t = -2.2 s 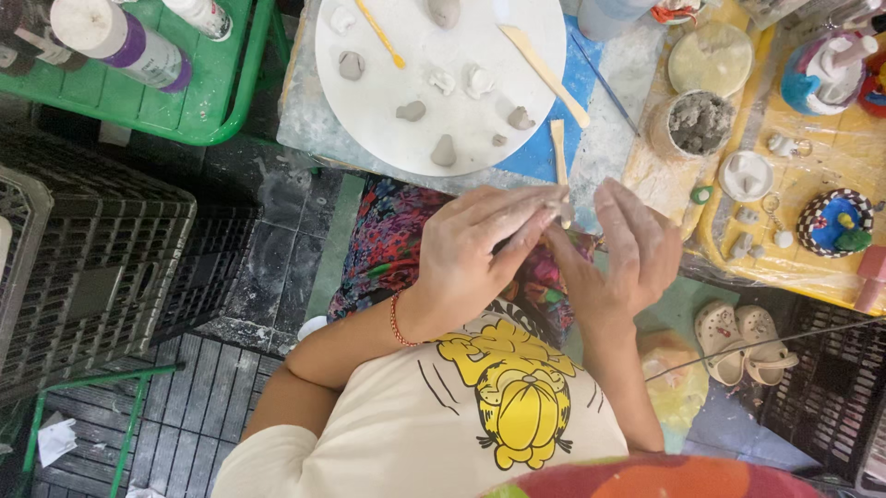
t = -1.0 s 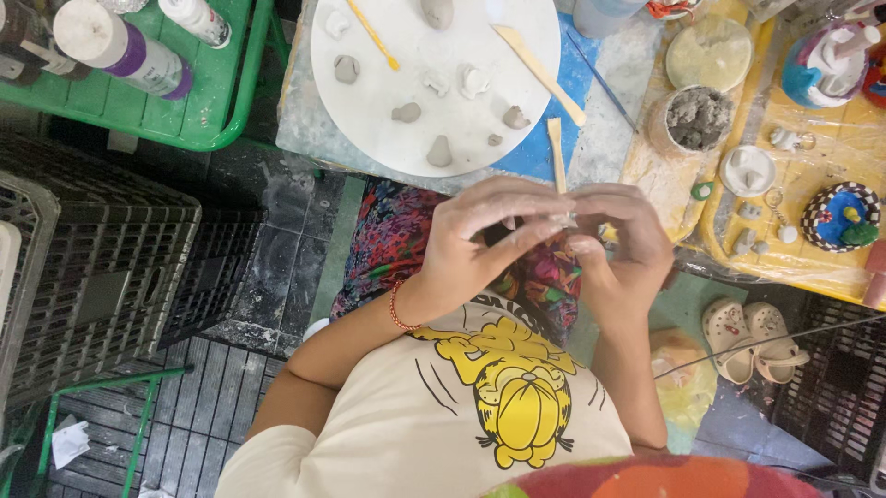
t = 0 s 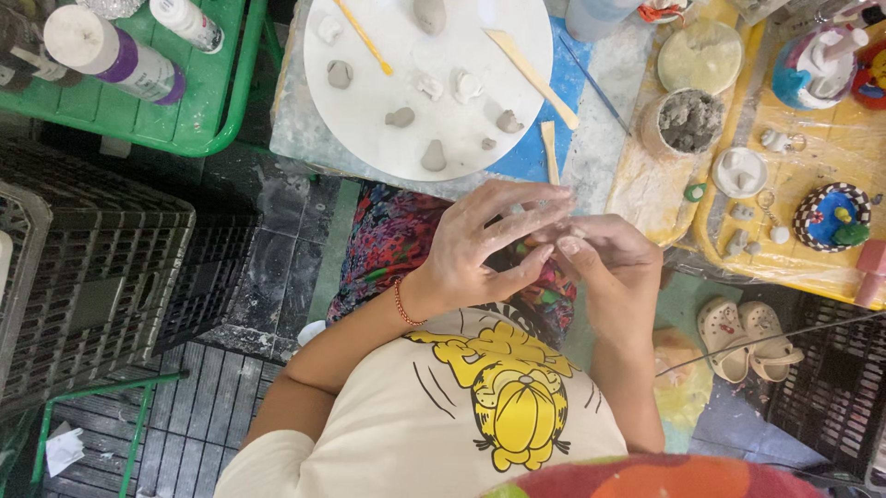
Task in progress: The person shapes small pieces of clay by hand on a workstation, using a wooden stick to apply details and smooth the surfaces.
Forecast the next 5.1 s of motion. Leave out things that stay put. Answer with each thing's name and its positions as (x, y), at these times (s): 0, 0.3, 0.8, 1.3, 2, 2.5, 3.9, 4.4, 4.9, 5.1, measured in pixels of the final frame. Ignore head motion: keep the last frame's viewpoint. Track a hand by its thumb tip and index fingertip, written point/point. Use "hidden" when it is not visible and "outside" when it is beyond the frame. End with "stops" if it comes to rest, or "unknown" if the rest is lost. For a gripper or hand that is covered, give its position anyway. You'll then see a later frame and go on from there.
small flattened gray clay piece: (562, 234) (559, 236) (554, 240) (549, 244) hidden hidden hidden (566, 239) (546, 248) (514, 257)
left hand: (547, 250)/(565, 203) (548, 261)/(574, 230) (539, 248)/(554, 224) (544, 259)/(561, 225) (549, 260)/(568, 224) (535, 253)/(551, 235) (478, 142)/(563, 105) (555, 240)/(578, 170) (533, 255)/(544, 244) (504, 263)/(514, 257)
right hand: (568, 241)/(566, 229) (567, 248)/(554, 244) (561, 255)/(538, 232) (557, 243)/(547, 236) (571, 240)/(564, 233) (554, 247)/(546, 230) (495, 307)/(504, 243) (550, 236)/(557, 221) (537, 251)/(552, 245) (518, 267)/(516, 255)

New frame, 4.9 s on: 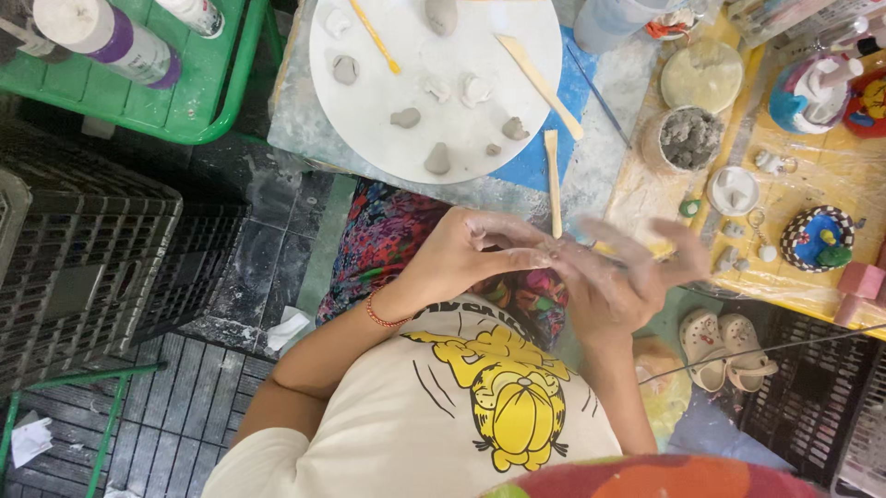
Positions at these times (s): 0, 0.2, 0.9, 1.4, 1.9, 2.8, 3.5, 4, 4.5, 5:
small flattened gray clay piece: (552, 253) (520, 260) (442, 200) (443, 204) hidden hidden (506, 230) (502, 233) (506, 251) (508, 255)
left hand: (541, 259)/(550, 249) (509, 266)/(518, 260) (434, 200)/(448, 186) (436, 203)/(437, 200) (500, 187)/(525, 136) (484, 116)/(576, 105) (486, 123)/(587, 101) (460, 118)/(568, 87) (425, 169)/(526, 82) (451, 141)/(557, 102)
right hand: (543, 256)/(559, 250) (524, 270)/(524, 258) (491, 152)/(489, 130) (481, 148)/(480, 133) (524, 206)/(535, 185) (490, 287)/(527, 207) (496, 291)/(510, 232) (494, 278)/(510, 239) (509, 260)/(527, 228) (505, 264)/(521, 252)

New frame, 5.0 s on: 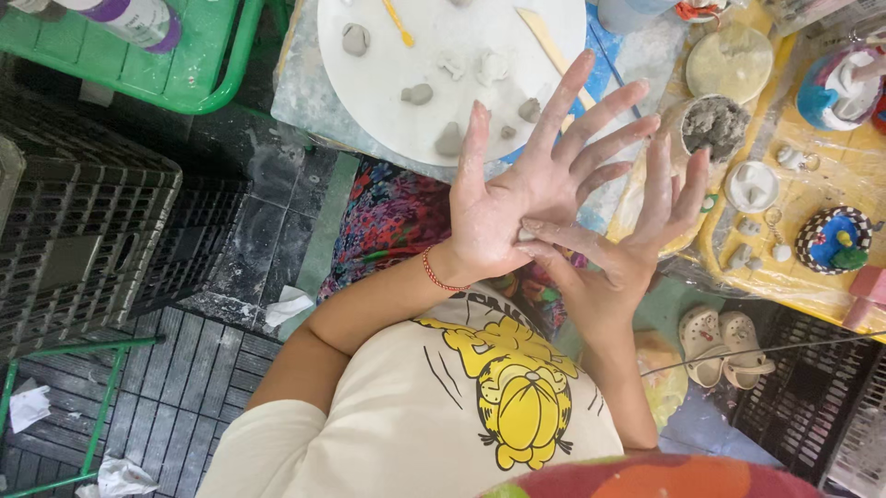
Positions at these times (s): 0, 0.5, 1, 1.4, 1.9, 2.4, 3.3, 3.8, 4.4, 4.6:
small flattened gray clay piece: (526, 232) (589, 243) (582, 249) (580, 245) (584, 247) (585, 243) (582, 252) (588, 257) hidden hidden
left hand: (475, 107)/(588, 70) (571, 249)/(583, 239) (571, 257)/(582, 243) (566, 252)/(570, 241) (572, 259)/(578, 245) (570, 251)/(580, 239) (566, 260)/(580, 244) (570, 267)/(582, 243) (562, 278)/(584, 253) (558, 267)/(582, 246)
right hand: (521, 243)/(538, 231) (576, 251)/(596, 234) (577, 264)/(591, 249) (567, 264)/(588, 243) (572, 267)/(596, 249) (577, 263)/(599, 245) (575, 267)/(592, 249) (590, 253)/(594, 249) (568, 264)/(575, 253) (565, 261)/(571, 245)

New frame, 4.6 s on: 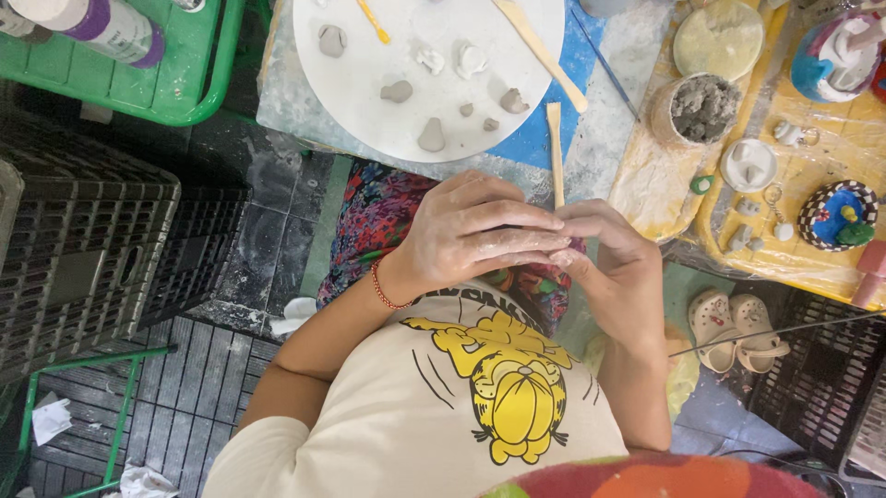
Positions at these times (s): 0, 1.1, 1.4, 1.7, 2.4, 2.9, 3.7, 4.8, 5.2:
left hand: (542, 262)/(563, 240) (537, 260)/(547, 236) (538, 262)/(545, 241) (540, 261)/(544, 239) (540, 256)/(535, 240) (540, 262)/(546, 237) (536, 263)/(546, 235) (540, 253)/(550, 195) (542, 248)/(547, 197)
right hand: (553, 255)/(558, 238) (572, 245)/(557, 243) (548, 257)/(547, 249) (553, 256)/(546, 251) (550, 255)/(538, 245) (547, 252)/(548, 245) (547, 258)/(565, 244) (560, 258)/(574, 242) (563, 254)/(573, 242)

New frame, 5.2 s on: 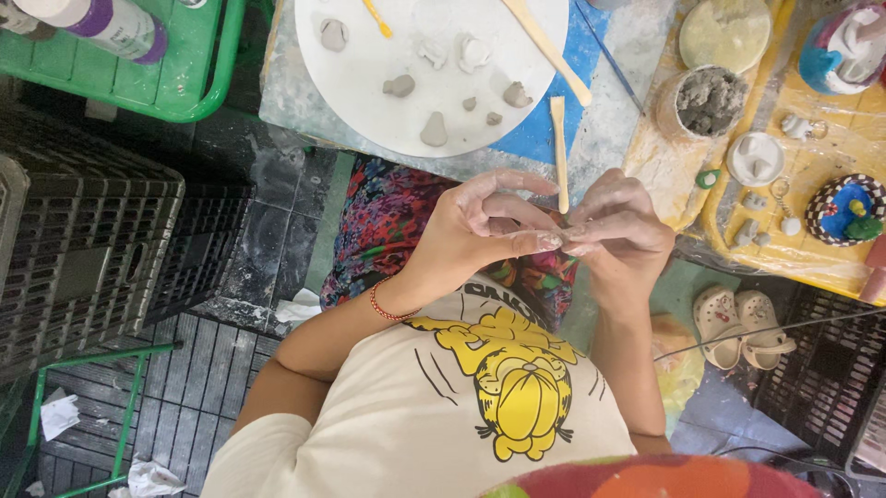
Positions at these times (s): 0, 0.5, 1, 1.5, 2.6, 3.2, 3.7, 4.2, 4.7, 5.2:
small flattened gray clay piece: (562, 238) (567, 237) (567, 232) (566, 224) (580, 217) (552, 217) (567, 217) (553, 215) (547, 222) (497, 195)
left hand: (544, 243)/(548, 191) (545, 242)/(548, 195) (543, 238)/(549, 192) (538, 228)/(540, 187) (535, 217)/(530, 179) (534, 216)/(550, 204) (539, 215)/(548, 198) (539, 210)/(562, 205) (534, 230)/(551, 214) (475, 225)/(456, 152)
right hand: (565, 248)/(576, 237) (577, 240)/(587, 233) (568, 240)/(579, 232) (573, 224)/(579, 220) (568, 218)/(575, 193) (553, 220)/(564, 209) (573, 214)/(592, 186) (551, 221)/(571, 202) (539, 230)/(552, 207) (491, 204)/(509, 183)

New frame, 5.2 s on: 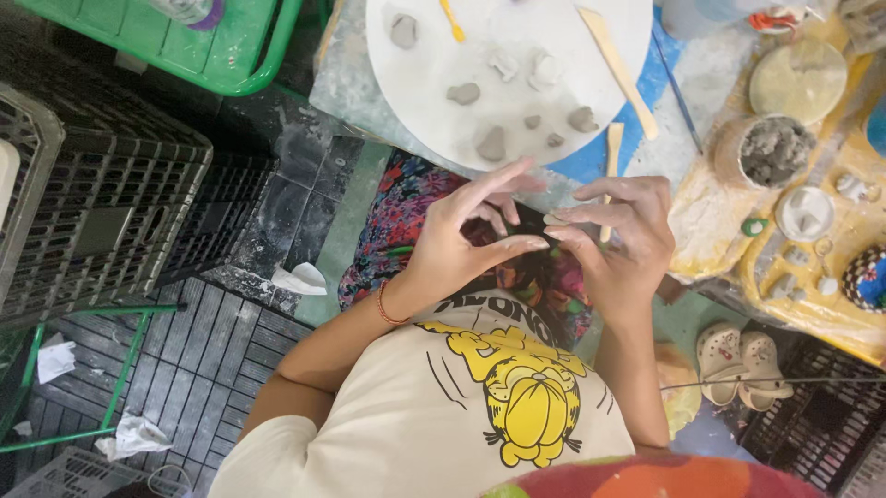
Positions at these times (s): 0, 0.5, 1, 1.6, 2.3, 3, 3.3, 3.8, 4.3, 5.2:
small flattened gray clay piece: (554, 220) (521, 212) (471, 171) (488, 183) (504, 191) (505, 203) (502, 209) (504, 209) (501, 210) (484, 167)
teardrop-shaped gray clay piece: (491, 145) (491, 145) (491, 145) (518, 181) (525, 203) (520, 214) (519, 220) (518, 222) (516, 224) (530, 181)
left hand: (529, 248)/(522, 172) (512, 224)/(510, 201) (465, 195)/(464, 174) (479, 188)/(473, 166) (496, 206)/(496, 180) (489, 207)/(498, 190) (491, 216)/(500, 197) (491, 216)/(501, 201) (499, 229)/(501, 202) (470, 177)/(486, 156)
right hand: (545, 228)/(570, 211) (517, 220)/(533, 202) (478, 164)/(533, 123) (503, 204)/(531, 169) (504, 223)/(541, 190) (497, 235)/(535, 198) (495, 241)/(533, 204) (493, 245)/(535, 211) (491, 247)/(533, 213) (516, 198)/(547, 171)

